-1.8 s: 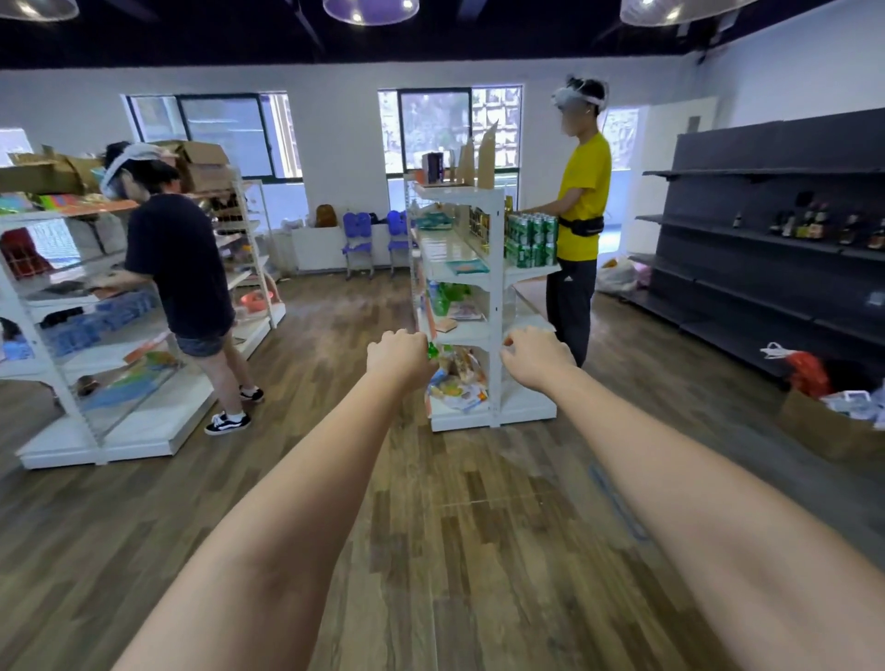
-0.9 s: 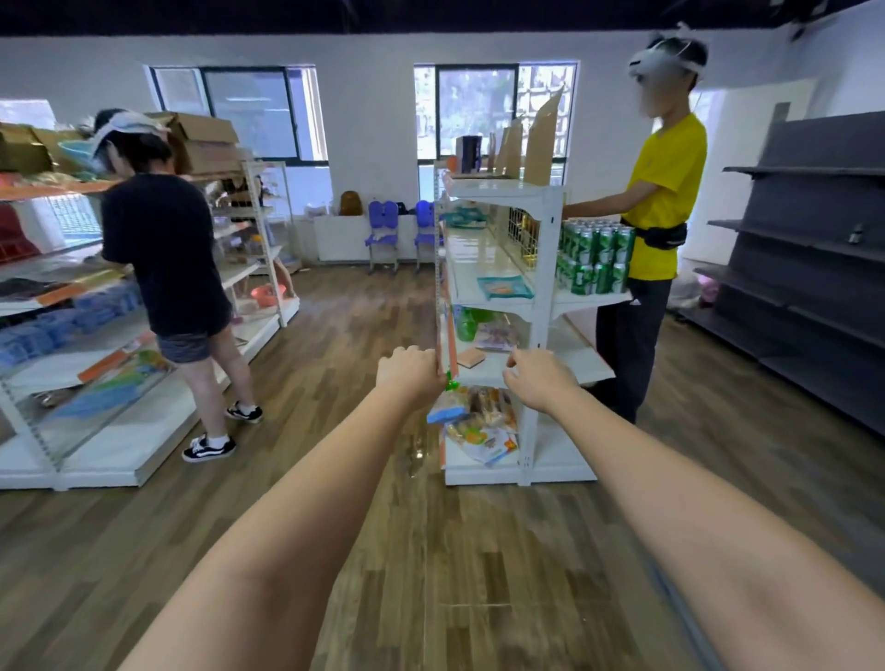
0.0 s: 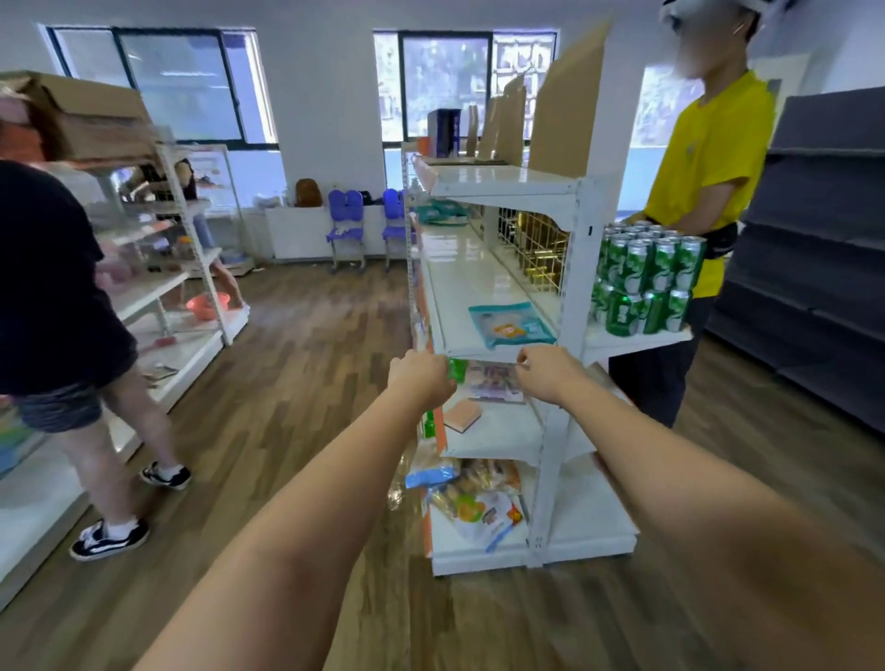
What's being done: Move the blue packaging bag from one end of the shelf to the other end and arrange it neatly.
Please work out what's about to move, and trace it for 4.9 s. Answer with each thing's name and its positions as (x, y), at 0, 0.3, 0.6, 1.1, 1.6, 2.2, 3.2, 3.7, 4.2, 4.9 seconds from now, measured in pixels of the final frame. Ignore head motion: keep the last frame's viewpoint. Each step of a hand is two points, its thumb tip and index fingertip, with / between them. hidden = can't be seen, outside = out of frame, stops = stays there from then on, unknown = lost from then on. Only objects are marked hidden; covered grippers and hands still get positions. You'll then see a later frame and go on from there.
teal packaging bag with gray ring: (510, 325) (510, 325) (510, 325) (510, 325) (510, 325) (499, 329) (441, 290) (342, 290) (323, 293) (360, 253)
left hand: (450, 374)/(440, 370) (466, 324)/(454, 319) (468, 329)/(459, 324) (464, 317)/(459, 316) (463, 316)/(459, 316) (468, 321)/(462, 322) (391, 302)/(388, 304) (284, 311)/(277, 318) (264, 310)/(257, 315) (318, 268)/(316, 271)
right hand: (517, 364)/(521, 365) (517, 311)/(521, 311) (516, 320)/(518, 320) (514, 319)/(526, 314) (517, 325)/(539, 319) (508, 335)/(524, 338) (458, 287)/(459, 293) (360, 285)/(360, 290) (339, 288)/(340, 293) (374, 250)/(373, 252)

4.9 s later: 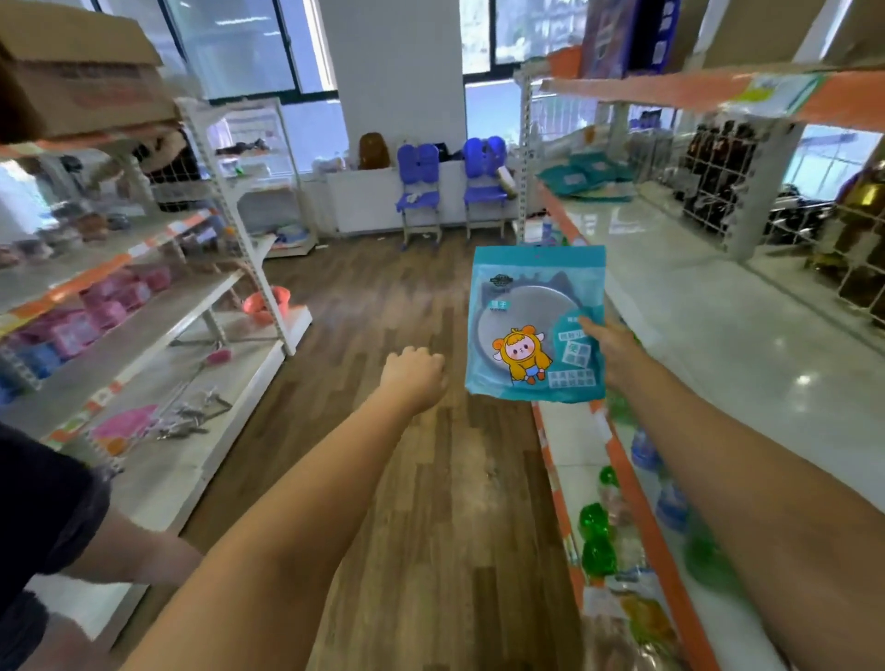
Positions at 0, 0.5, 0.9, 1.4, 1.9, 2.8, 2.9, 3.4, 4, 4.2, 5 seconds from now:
teal packaging bag with gray ring: (536, 324) (672, 306) (832, 385) outside outside outside outside outside outside outside outside
left hand: (441, 368)/(432, 365) (576, 312)/(571, 311) (685, 332)/(683, 328) outside/(881, 417) outside outside outside outside outside outside (867, 501)/(868, 484)
right hand: (572, 318)/(566, 322) (712, 315)/(706, 315) (867, 398)/(870, 404) outside outside outside outside outside outside outside outside

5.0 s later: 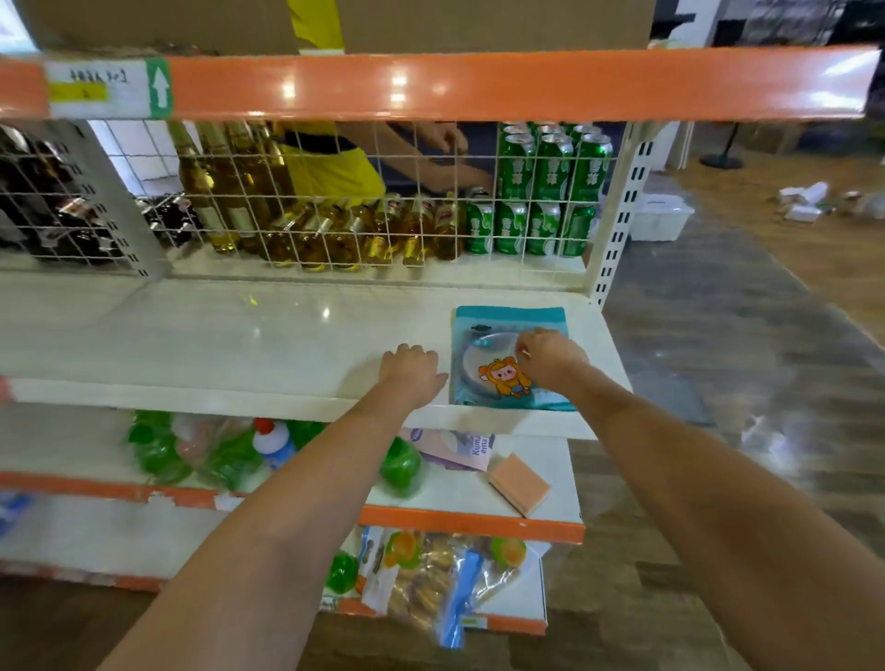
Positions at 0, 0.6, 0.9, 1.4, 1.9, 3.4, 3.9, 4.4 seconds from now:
left hand: (443, 364)/(427, 355) (238, 389)/(220, 379) (41, 464)/(29, 453) outside outside outside outside outside
right hand: (520, 341)/(524, 348) (308, 350)/(308, 345) (122, 409)/(127, 399) outside outside outside outside outside

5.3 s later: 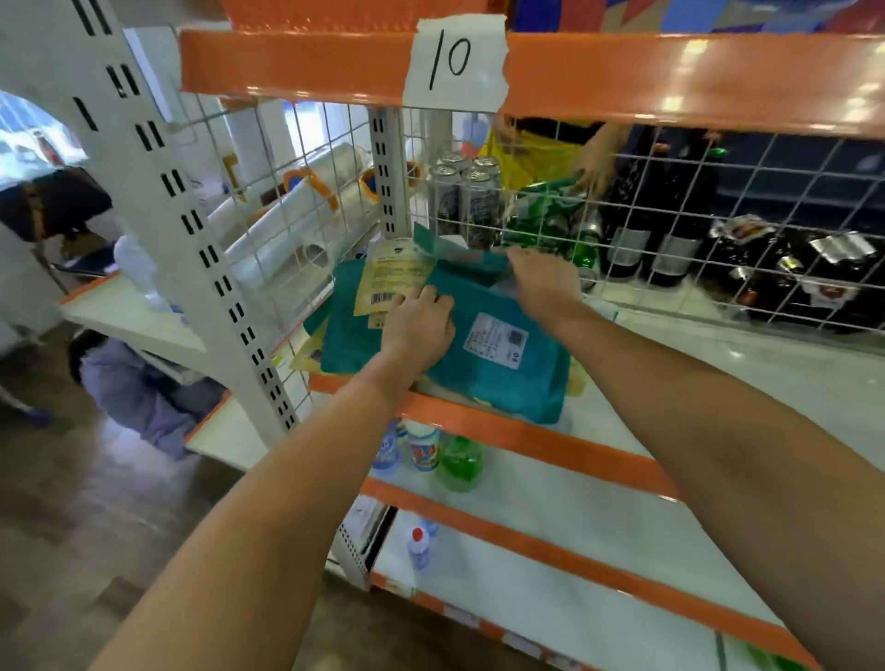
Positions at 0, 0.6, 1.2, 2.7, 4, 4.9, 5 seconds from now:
teal packaging bag with orange ring: (484, 263) (655, 268) outside hidden hidden hidden hidden
left hand: (448, 311)/(445, 300) (573, 338)/(562, 323) (823, 414)/(809, 389) unknown
right hand: (521, 276)/(511, 253) (727, 269)/(727, 270) outside unknown

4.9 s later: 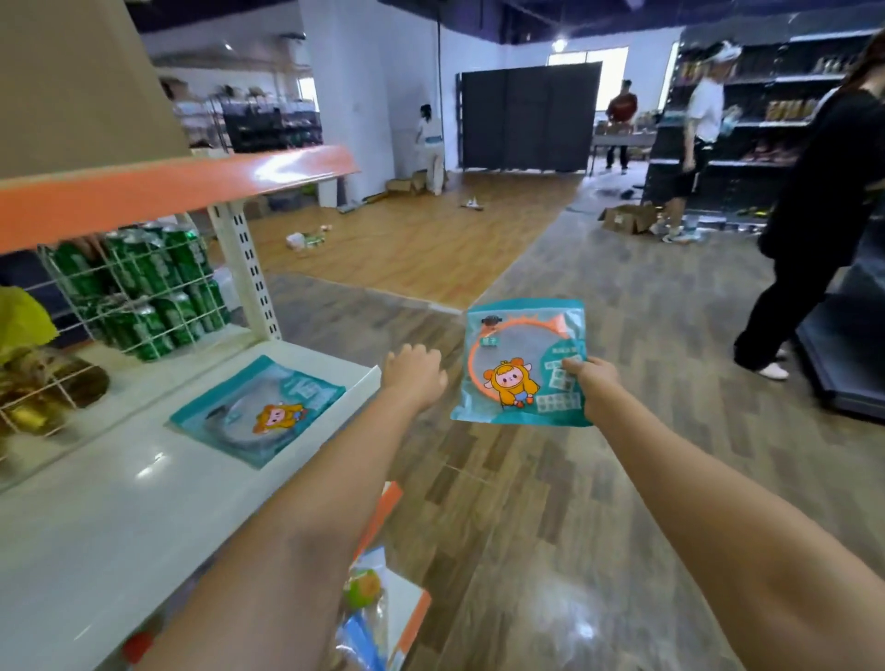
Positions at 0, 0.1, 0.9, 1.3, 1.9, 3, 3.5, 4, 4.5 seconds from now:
teal packaging bag with orange ring: (523, 362) (515, 346) (369, 336) (303, 370) (205, 406) (167, 449) (145, 496) (139, 511) (145, 509)
left hand: (436, 363)/(427, 358) (426, 348)/(420, 344) (321, 351)/(311, 354) (270, 398)/(253, 408) (146, 442)/(124, 454) (124, 465)/(124, 473) (97, 518)/(96, 521) (76, 533)/(71, 547) (82, 534)/(75, 552)
right hand: (559, 363)/(559, 366) (547, 343)/(546, 347) (405, 318)/(405, 321) (350, 341)/(347, 347) (262, 370)/(266, 372) (251, 382)/(245, 387) (260, 381)/(257, 384) (257, 384)/(256, 387) (245, 391)/(242, 396)

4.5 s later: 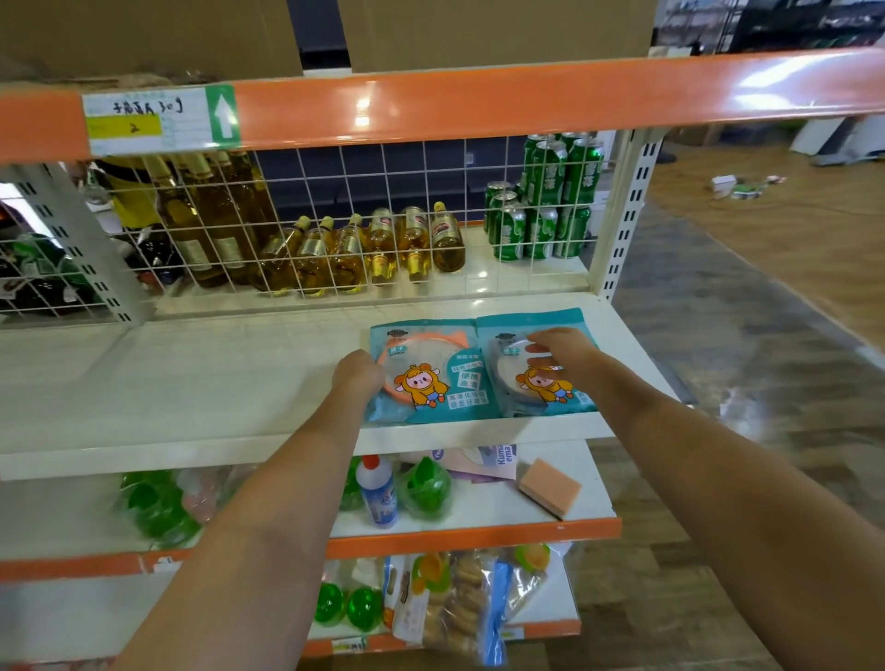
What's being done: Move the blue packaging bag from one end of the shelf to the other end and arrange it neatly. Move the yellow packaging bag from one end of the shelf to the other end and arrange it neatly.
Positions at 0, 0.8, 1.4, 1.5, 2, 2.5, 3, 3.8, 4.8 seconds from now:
left hand: (380, 366)/(373, 373) (374, 375)/(363, 369) (306, 421)/(290, 404) (264, 441)/(248, 426) outside outside outside outside outside
right hand: (531, 339)/(528, 340) (502, 348)/(502, 355) (366, 392)/(356, 375) (328, 408)/(316, 390) (23, 523)/(15, 504) outside outside outside outside

